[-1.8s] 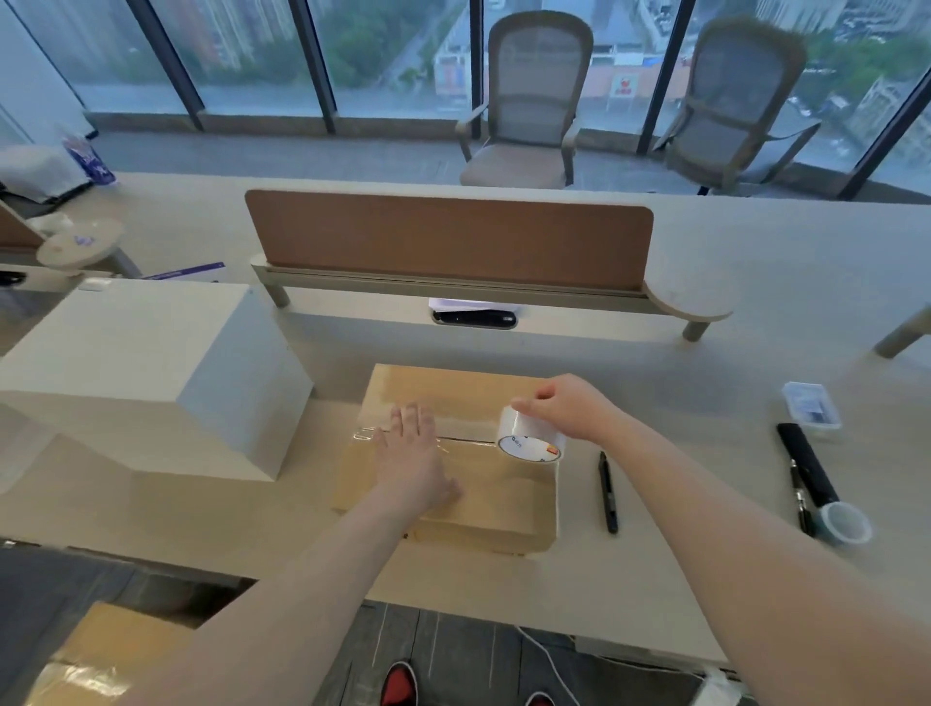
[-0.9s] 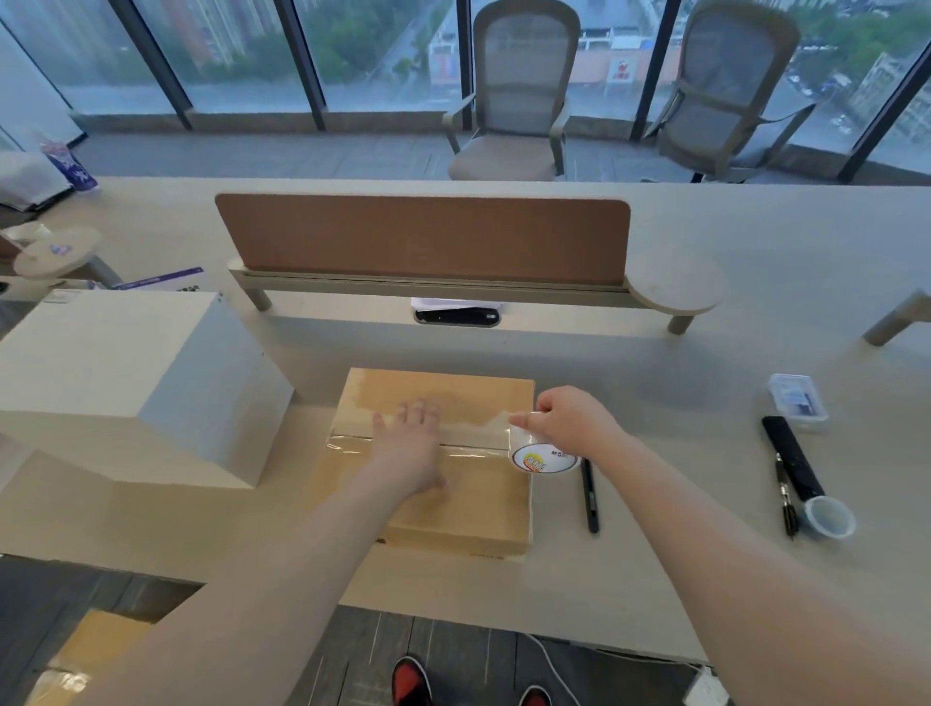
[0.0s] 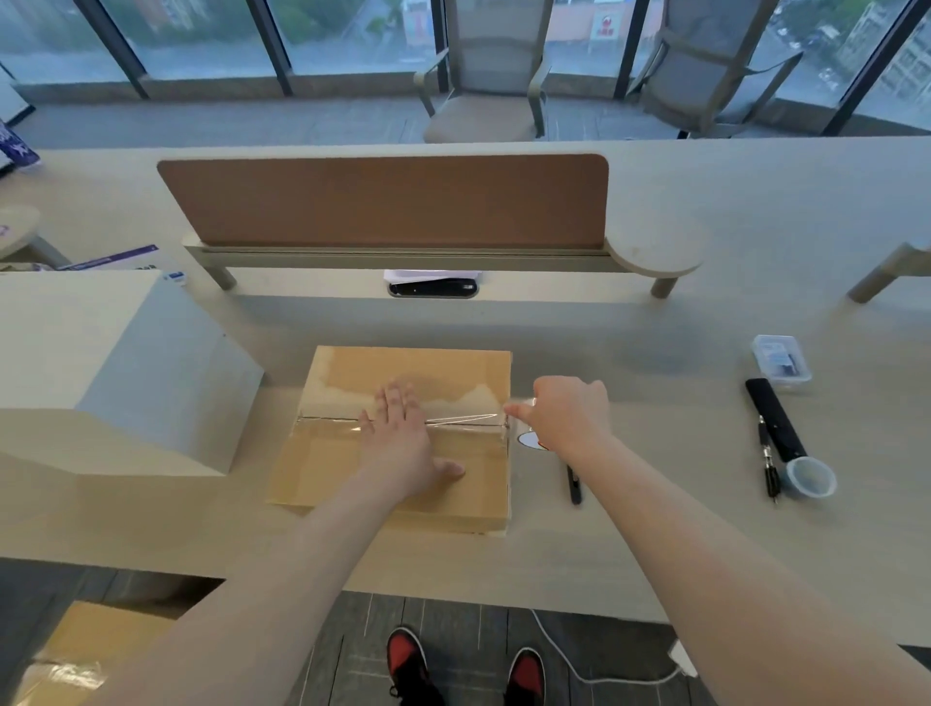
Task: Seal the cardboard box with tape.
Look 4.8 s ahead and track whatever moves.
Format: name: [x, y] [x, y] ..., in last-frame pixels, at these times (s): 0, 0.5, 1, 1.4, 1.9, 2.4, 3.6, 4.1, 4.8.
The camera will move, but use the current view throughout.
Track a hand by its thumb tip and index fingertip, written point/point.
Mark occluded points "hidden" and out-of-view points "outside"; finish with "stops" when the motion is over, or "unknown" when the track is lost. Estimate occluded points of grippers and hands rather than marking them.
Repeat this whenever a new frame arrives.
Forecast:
roll of clear tape: [534, 431] [533, 439] [534, 443] [532, 444] [530, 445] [531, 446] [527, 455] [542, 448] [542, 449]
black marker pen: [573, 482] [573, 482] [573, 482] [573, 482] [573, 482] [573, 482] [573, 482] [573, 482] [584, 446]
left hand: [464, 462]/[404, 380] [372, 422]/[319, 408] [392, 413]/[330, 399] [407, 415]/[367, 389] [476, 431]/[452, 390] [501, 442]/[490, 399] [508, 450]/[498, 400] [537, 396]/[537, 387] [548, 412]/[535, 417]
right hand: [512, 396]/[547, 411] [513, 398]/[546, 415] [512, 402]/[546, 421] [513, 407]/[544, 423] [509, 409]/[543, 424] [507, 407]/[543, 423] [517, 422]/[529, 439] [605, 465]/[604, 465] [587, 481]/[586, 483]

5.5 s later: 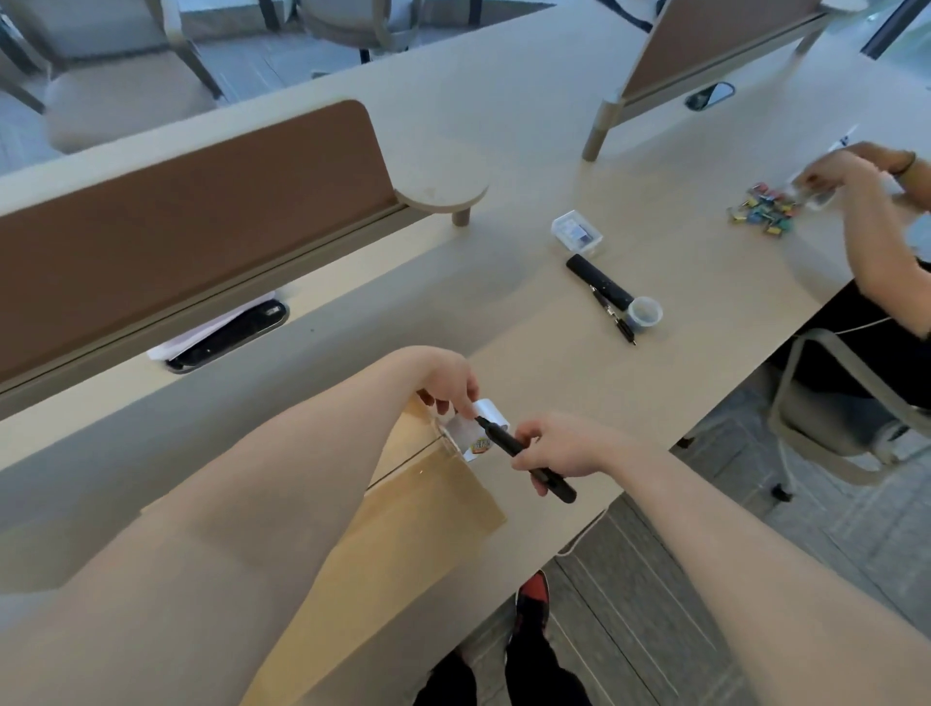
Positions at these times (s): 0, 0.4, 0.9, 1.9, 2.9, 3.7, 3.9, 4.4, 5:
roll of clear tape: [479, 431] [479, 426] [483, 420] [492, 408] [433, 317] [409, 316] [415, 307] [423, 307] [451, 280]
black marker pen: [525, 459] [503, 454] [499, 450] [493, 443] [450, 405] [506, 433] [493, 406] [505, 412] [503, 401]
left hand: [472, 414]/[467, 407] [467, 421]/[469, 415] [469, 414]/[478, 412] [475, 411]/[479, 402] [421, 334]/[419, 334] [394, 336]/[392, 334] [404, 325]/[403, 324] [421, 319]/[417, 320] [444, 259]/[456, 248]
right hand: [517, 463]/[519, 463] [499, 456]/[505, 461] [496, 452]/[501, 457] [493, 447]/[498, 453] [438, 427]/[447, 433] [498, 439]/[491, 444] [497, 418]/[505, 426] [504, 391]/[506, 394] [462, 254]/[460, 247]

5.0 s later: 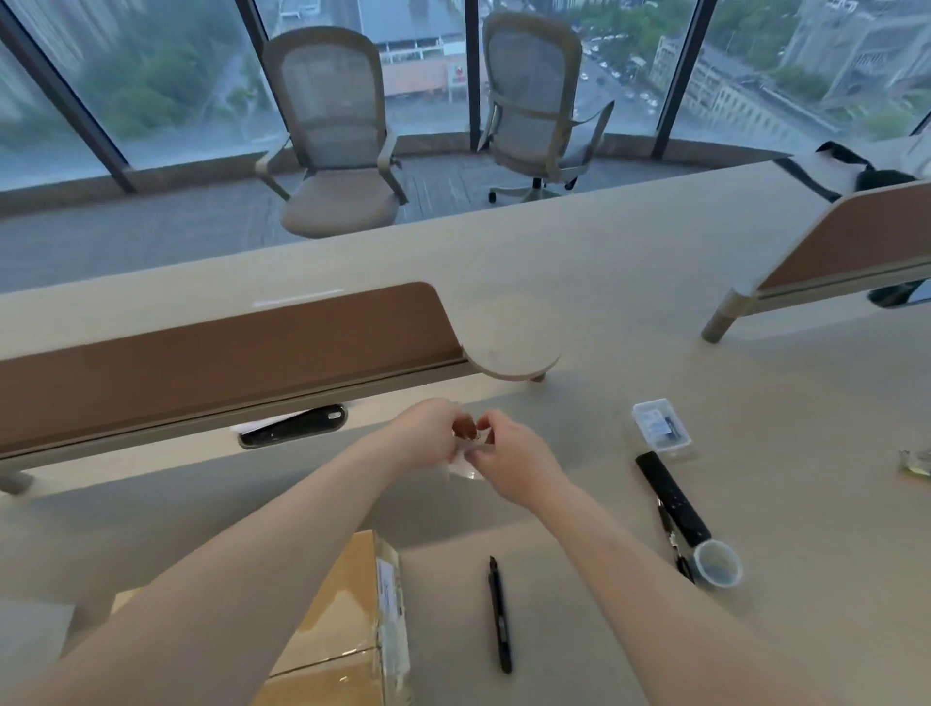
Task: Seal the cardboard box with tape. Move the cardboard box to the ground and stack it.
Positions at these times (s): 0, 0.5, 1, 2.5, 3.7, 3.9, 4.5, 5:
cardboard box with pale torn patch: [317, 640] [317, 640] [317, 640] [317, 640] [344, 606] [344, 609] [330, 586] outside
roll of clear tape: [467, 459] [504, 411] [518, 408] [515, 399] stops
left hand: [449, 448]/[471, 436] [492, 393]/[498, 394] [511, 367]/[522, 368] [390, 399]/[391, 415] outside/[121, 688] outside/[124, 672] [102, 686]/[86, 657] outside
right hand: [471, 446]/[479, 434] [512, 394]/[522, 403] [516, 368]/[532, 386] [451, 383]/[459, 383] [342, 656]/[346, 648] [357, 641]/[362, 636] [286, 705]/[350, 679] outside

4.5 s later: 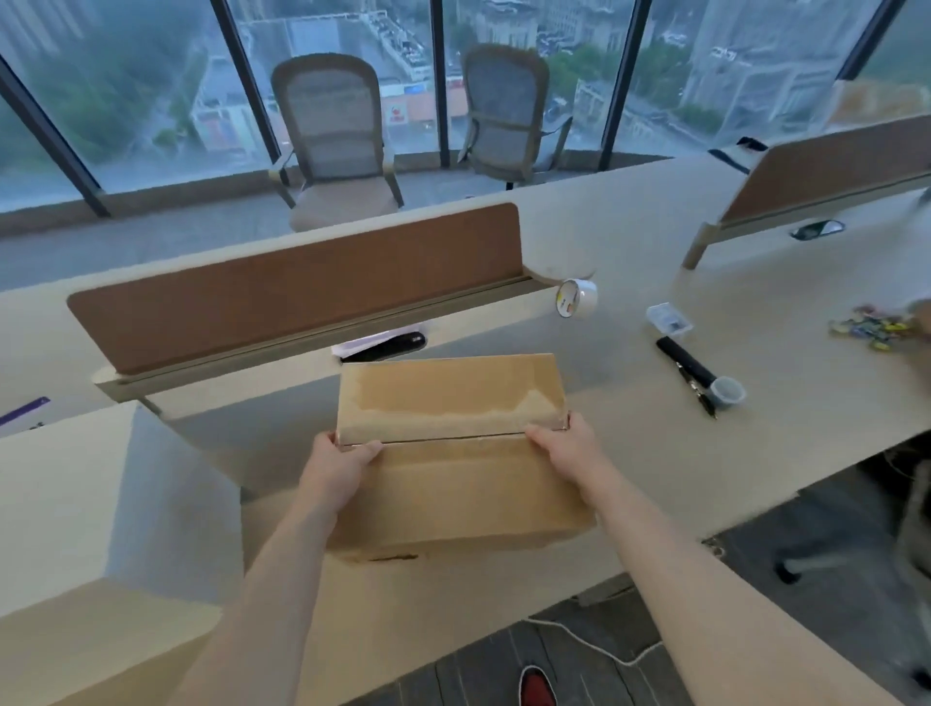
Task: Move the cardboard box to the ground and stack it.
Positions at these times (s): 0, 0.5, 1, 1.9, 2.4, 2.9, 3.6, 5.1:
cardboard box with pale torn patch: [455, 454] [666, 565] outside hidden hidden hidden hidden outside
left hand: [381, 441]/[352, 437] [600, 527]/[573, 503] outside unknown
right hand: [522, 423]/[545, 427] [884, 700]/[899, 703] unknown

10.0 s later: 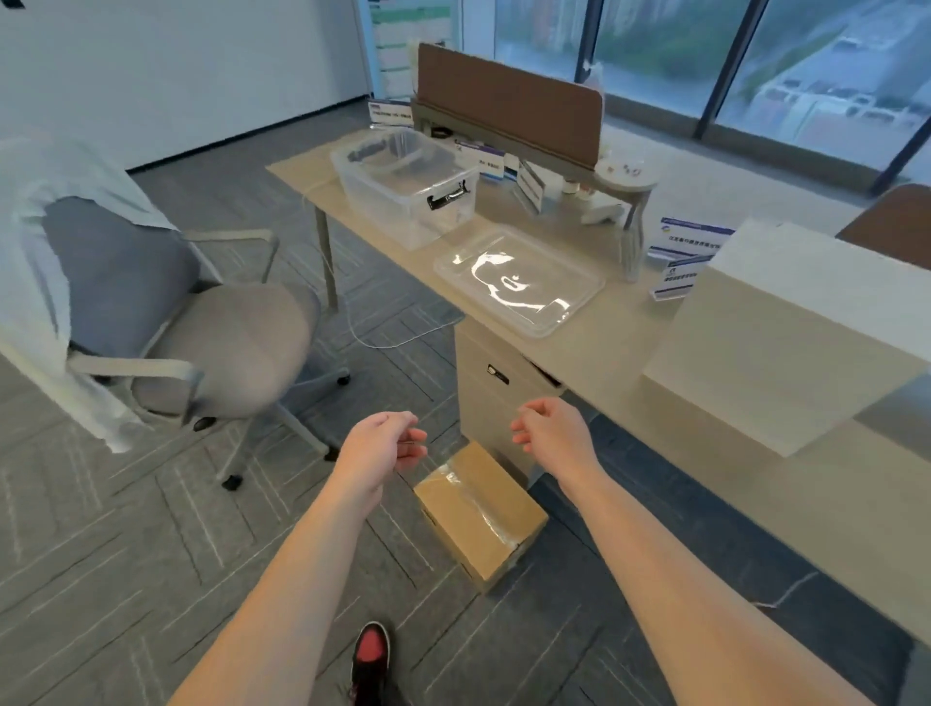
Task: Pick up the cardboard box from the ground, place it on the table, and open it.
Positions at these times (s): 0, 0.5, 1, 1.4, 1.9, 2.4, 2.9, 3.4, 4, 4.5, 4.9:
cardboard box with wrinkled shiny tape: [480, 508] [480, 508] [482, 513] [486, 517] [495, 474] [612, 541] outside outside outside outside outside
left hand: [408, 419]/[418, 426] [428, 419]/[432, 429] [458, 461]/[456, 457] [460, 467]/[451, 462] [450, 412]/[449, 408] [545, 456]/[532, 453] outside/[855, 549] outside outside outside outside
right hand: [525, 415]/[514, 416] [491, 472]/[484, 475] [508, 520]/[515, 531] [508, 520]/[526, 529] [542, 484]/[548, 481] [749, 629]/[763, 630] outside outside outside outside outside

